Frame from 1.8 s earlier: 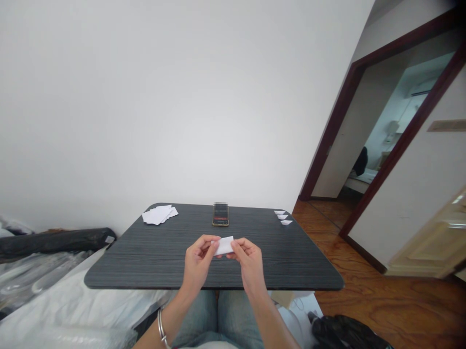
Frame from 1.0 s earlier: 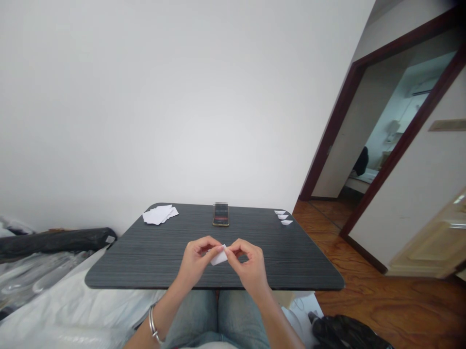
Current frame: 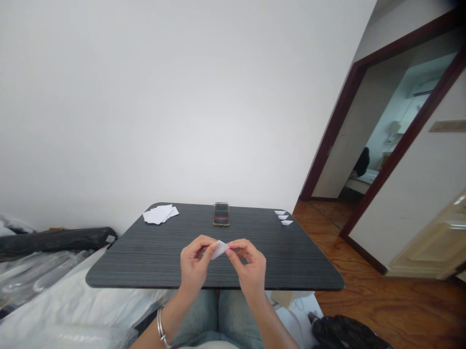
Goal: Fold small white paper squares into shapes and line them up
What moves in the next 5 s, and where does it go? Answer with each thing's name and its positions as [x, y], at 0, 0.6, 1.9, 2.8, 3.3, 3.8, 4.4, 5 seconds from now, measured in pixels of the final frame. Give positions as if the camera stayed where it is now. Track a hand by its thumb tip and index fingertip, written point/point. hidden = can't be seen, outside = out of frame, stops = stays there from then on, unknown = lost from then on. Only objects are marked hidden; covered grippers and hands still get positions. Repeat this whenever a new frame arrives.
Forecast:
small white folded paper: [219, 249] [220, 248] [223, 255] [223, 259] stops
left hand: [217, 245]/[219, 251] [217, 244]/[219, 250] [222, 246]/[221, 253] [226, 252]/[224, 254] [224, 252]/[222, 257] [225, 251]/[226, 254] [227, 248]/[222, 258] [224, 247]/[221, 259]
right hand: [229, 250]/[228, 250] [226, 249]/[226, 253] [234, 247]/[232, 257] [234, 252]/[234, 260] [234, 253]/[233, 260] [234, 252]/[233, 259] [234, 248]/[234, 257] [228, 252]/[230, 261]

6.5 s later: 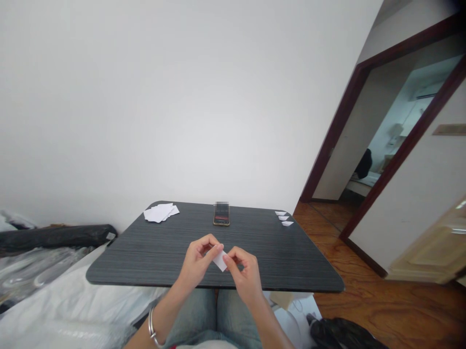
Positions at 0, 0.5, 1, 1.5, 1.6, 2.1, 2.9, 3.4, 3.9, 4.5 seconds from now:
small white folded paper: [221, 261] [220, 256] [228, 251] [226, 256] [227, 256] [220, 254] [221, 254] [224, 250] [227, 253] [229, 254]
left hand: [223, 245]/[219, 254] [218, 240]/[221, 251] [215, 244]/[217, 238] [221, 251]/[225, 245] [221, 251]/[223, 249] [214, 252]/[215, 250] [215, 257]/[218, 257] [217, 256]/[220, 254] [221, 258]/[220, 258] [216, 250]/[220, 251]
right hand: [226, 256]/[226, 270] [230, 254]/[231, 270] [237, 247]/[238, 257] [235, 248]/[236, 256] [236, 249]/[236, 250] [221, 266]/[221, 255] [221, 260]/[221, 258] [223, 258]/[223, 257] [228, 256]/[228, 260] [231, 252]/[231, 261]

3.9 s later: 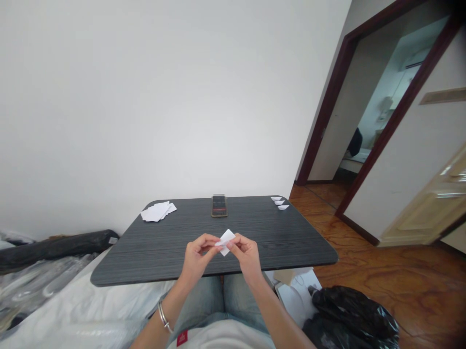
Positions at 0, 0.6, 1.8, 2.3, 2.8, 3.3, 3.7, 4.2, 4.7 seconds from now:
left hand: [221, 247]/[220, 247] [215, 240]/[219, 240] [222, 244]/[224, 253] [222, 247]/[225, 245] [219, 241]/[224, 247] [224, 245]/[223, 255] [226, 245]/[225, 253] [223, 244]/[222, 253] [225, 247]/[221, 257]
right hand: [227, 244]/[227, 248] [229, 241]/[231, 248] [229, 239]/[231, 249] [231, 238]/[232, 248] [232, 238]/[233, 248] [231, 240]/[234, 250] [231, 240]/[238, 245] [228, 243]/[229, 247] [230, 247]/[227, 252]

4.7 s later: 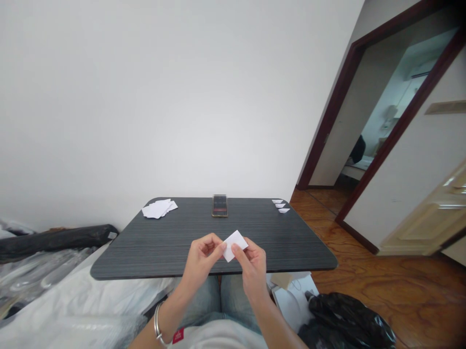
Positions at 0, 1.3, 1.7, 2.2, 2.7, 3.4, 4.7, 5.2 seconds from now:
small white folded paper: [234, 244] [234, 245] [231, 246] [226, 243] [229, 249] [223, 247] stops
left hand: [228, 245]/[223, 255] [224, 247]/[222, 258] [222, 247]/[220, 257] [218, 243]/[216, 254] [219, 249]/[227, 242] [220, 241]/[219, 246] stops

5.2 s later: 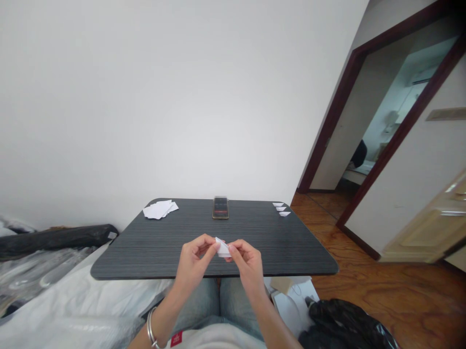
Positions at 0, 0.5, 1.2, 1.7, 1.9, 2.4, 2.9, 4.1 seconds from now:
left hand: [220, 245]/[220, 250] [221, 245]/[219, 250] [221, 242]/[216, 237] [223, 243]/[219, 238] [222, 240]/[220, 245] [218, 236]/[221, 247] [223, 238]/[224, 243] [225, 246]/[226, 252]

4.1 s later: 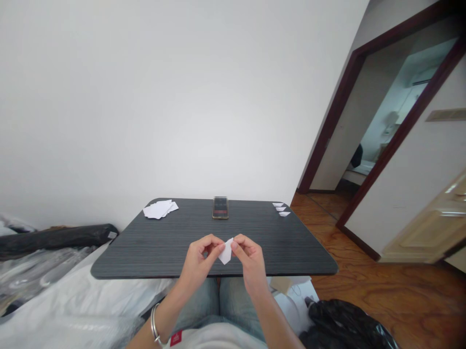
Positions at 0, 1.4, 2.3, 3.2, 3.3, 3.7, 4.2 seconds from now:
left hand: [225, 245]/[226, 252] [233, 250]/[228, 259] [233, 251]/[230, 255] [230, 253]/[224, 251] [230, 254]/[224, 248] [230, 248]/[225, 248] [226, 243]/[223, 251]
right hand: [232, 243]/[230, 250] [237, 243]/[239, 256] [238, 243]/[236, 249] [239, 244]/[238, 247] [240, 244]/[238, 246] [239, 244]/[237, 244] [234, 245]/[230, 243]

